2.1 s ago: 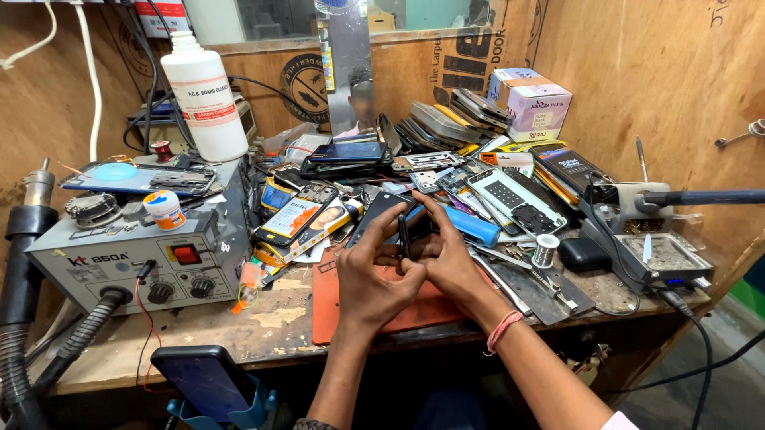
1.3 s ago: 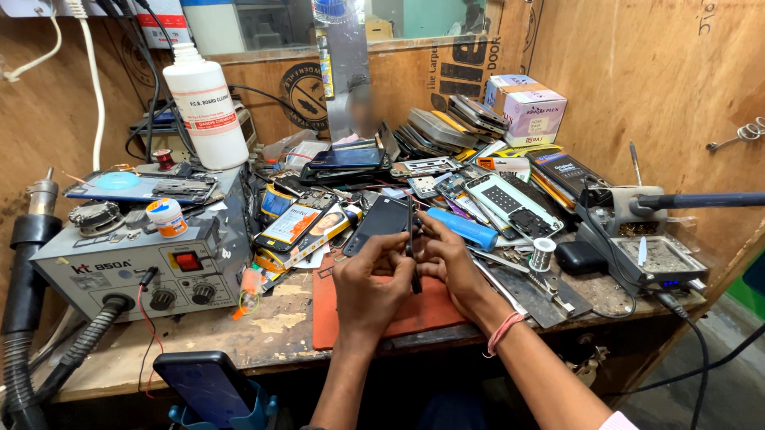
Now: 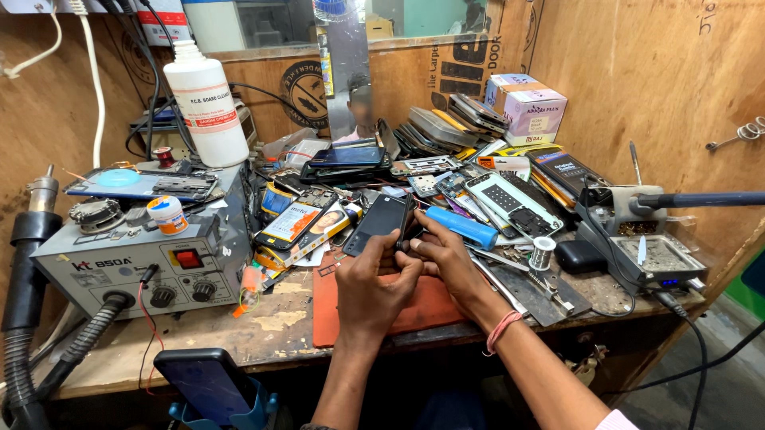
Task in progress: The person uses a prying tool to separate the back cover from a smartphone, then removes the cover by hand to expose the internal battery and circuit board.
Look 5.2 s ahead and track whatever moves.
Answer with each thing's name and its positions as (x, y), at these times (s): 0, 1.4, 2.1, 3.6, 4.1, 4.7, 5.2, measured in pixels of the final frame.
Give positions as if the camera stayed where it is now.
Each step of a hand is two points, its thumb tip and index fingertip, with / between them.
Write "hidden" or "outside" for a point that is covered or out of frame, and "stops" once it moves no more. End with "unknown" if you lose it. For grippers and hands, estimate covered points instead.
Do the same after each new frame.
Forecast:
black smartphone body: (405, 233) (405, 237) (425, 246) (424, 231) (410, 223) (417, 209) (415, 209)
phone back cover: (403, 233) (402, 237) (423, 246) (422, 231) (407, 223) (415, 209) (413, 209)
left hand: (406, 254)/(398, 234) (419, 253)/(398, 217) (425, 272)/(424, 228) (416, 256)/(416, 231) (409, 249)/(406, 229) (408, 260)/(410, 228) (407, 257)/(400, 217)
right hand: (416, 240)/(410, 212) (417, 240)/(412, 223) (434, 207)/(422, 217) (430, 213)/(433, 206) (415, 235)/(435, 203) (416, 236)/(428, 199) (412, 246)/(421, 203)

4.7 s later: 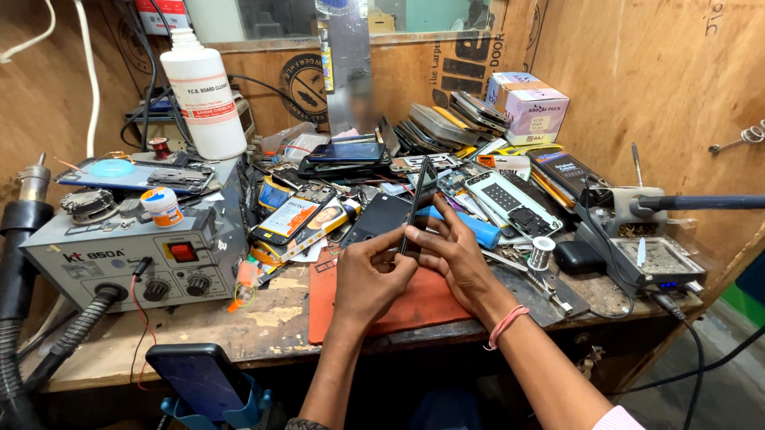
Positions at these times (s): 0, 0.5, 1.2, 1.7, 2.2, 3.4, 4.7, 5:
black smartphone body: (416, 205) (414, 206) (416, 202) (421, 208) (399, 230) (387, 239) stops
left hand: (406, 257)/(408, 225) (406, 254)/(398, 213) (406, 247)/(403, 210) (400, 242)/(401, 210) (383, 237)/(355, 188) (362, 233)/(346, 206) (337, 224)/(345, 217) (337, 221)/(348, 214)
right hand: (415, 233)/(427, 196) (410, 243)/(420, 200) (414, 239)/(416, 200) (415, 248)/(428, 182) (409, 263)/(403, 206) (399, 275)/(391, 218) (403, 277)/(391, 224) (409, 268)/(393, 227)

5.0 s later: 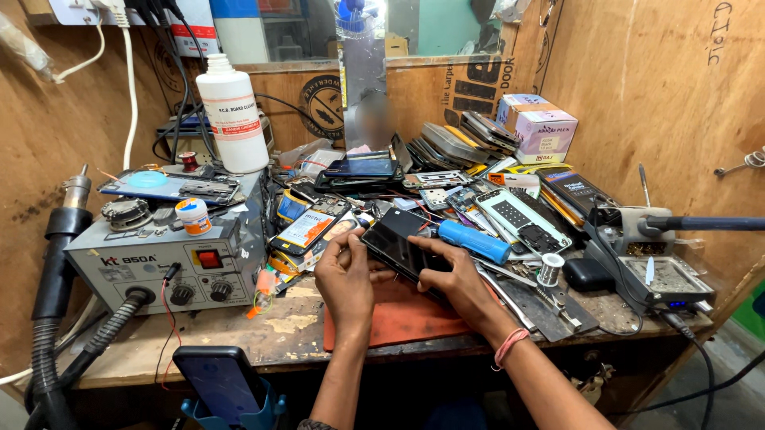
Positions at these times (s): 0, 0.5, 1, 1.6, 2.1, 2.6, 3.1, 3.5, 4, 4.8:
black smartphone body: (403, 256) (404, 249) (410, 243) (408, 244) (409, 254) (410, 252) (415, 248) (417, 247) (437, 237) (462, 241)
phone back cover: hidden (402, 253) (408, 246) (407, 246) (408, 256) (410, 256) (412, 256) (411, 257) (411, 252) (379, 242)
left hand: (355, 234)/(365, 227) (378, 245)/(370, 218) (410, 249)/(374, 209) (405, 246)/(371, 216) (393, 240)/(368, 220) (395, 240)/(370, 218) (393, 244)/(373, 212) (395, 244)/(374, 209) (386, 235)/(404, 241) (365, 245)/(357, 228)
right hand: (423, 282)/(408, 242) (434, 266)/(410, 242) (433, 244)/(406, 255) (426, 247)/(407, 247) (420, 252)/(406, 248) (418, 254)/(404, 252) (423, 250)/(408, 247) (427, 246)/(411, 246) (449, 228)/(425, 242) (485, 218)/(444, 227)

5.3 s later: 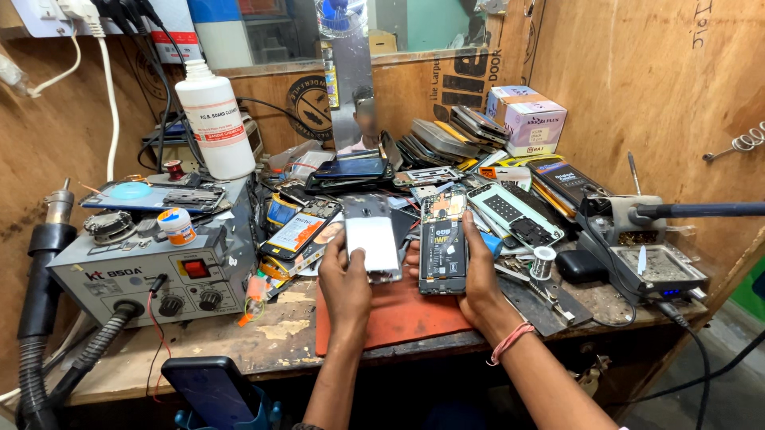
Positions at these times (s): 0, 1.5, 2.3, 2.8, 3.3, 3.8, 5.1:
black smartphone body: (442, 242) (435, 248) (425, 249) (425, 245) (419, 238) (415, 238) (412, 237)
phone back cover: (372, 240) (377, 221) (349, 228) stops
left hand: (358, 250)/(350, 230) (374, 252)/(342, 216) (386, 250)/(383, 235) (397, 252)/(390, 238) (406, 227)/(392, 218) (416, 228)/(398, 215) (419, 228)/(417, 214)
right hand: (472, 213)/(423, 229) (465, 217)/(435, 220) (452, 227)/(435, 232) (430, 248)/(428, 233) stops

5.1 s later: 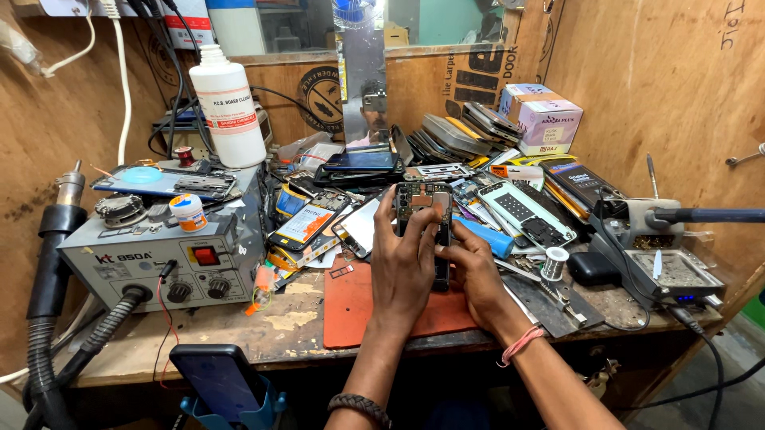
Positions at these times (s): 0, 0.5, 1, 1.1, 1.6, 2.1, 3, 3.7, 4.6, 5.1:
left hand: (432, 224)/(431, 210) (436, 228)/(439, 209) (431, 231)/(439, 201) (433, 230)/(439, 204) (433, 233)/(443, 200) (434, 227)/(440, 209) (435, 227)/(437, 208) (435, 227)/(439, 207) (422, 223)/(415, 207) (424, 223)/(416, 206)
right hand: (437, 246)/(427, 224) (440, 246)/(430, 225) (441, 248)/(429, 227) (440, 248)/(429, 227) (441, 248)/(431, 228) (440, 247)/(430, 227) (439, 247)/(429, 226) (439, 247)/(430, 227) (442, 243)/(442, 222) (457, 226)/(450, 214)

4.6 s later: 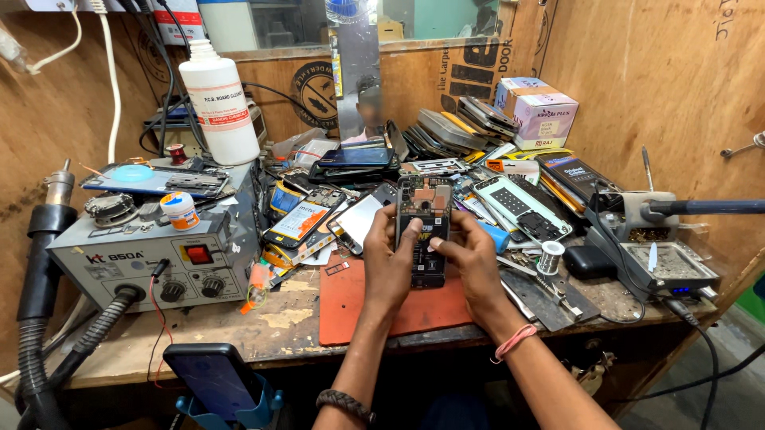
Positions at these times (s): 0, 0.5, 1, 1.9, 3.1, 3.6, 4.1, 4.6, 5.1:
left hand: (416, 220)/(409, 204) (418, 219)/(410, 203) (425, 222)/(416, 204) (424, 223)/(417, 208) (428, 229)/(426, 223) stops
right hand: (437, 239)/(437, 218) (452, 222)/(445, 210) (459, 218)/(447, 210) (450, 223)/(445, 210) (445, 227)/(448, 214) stops

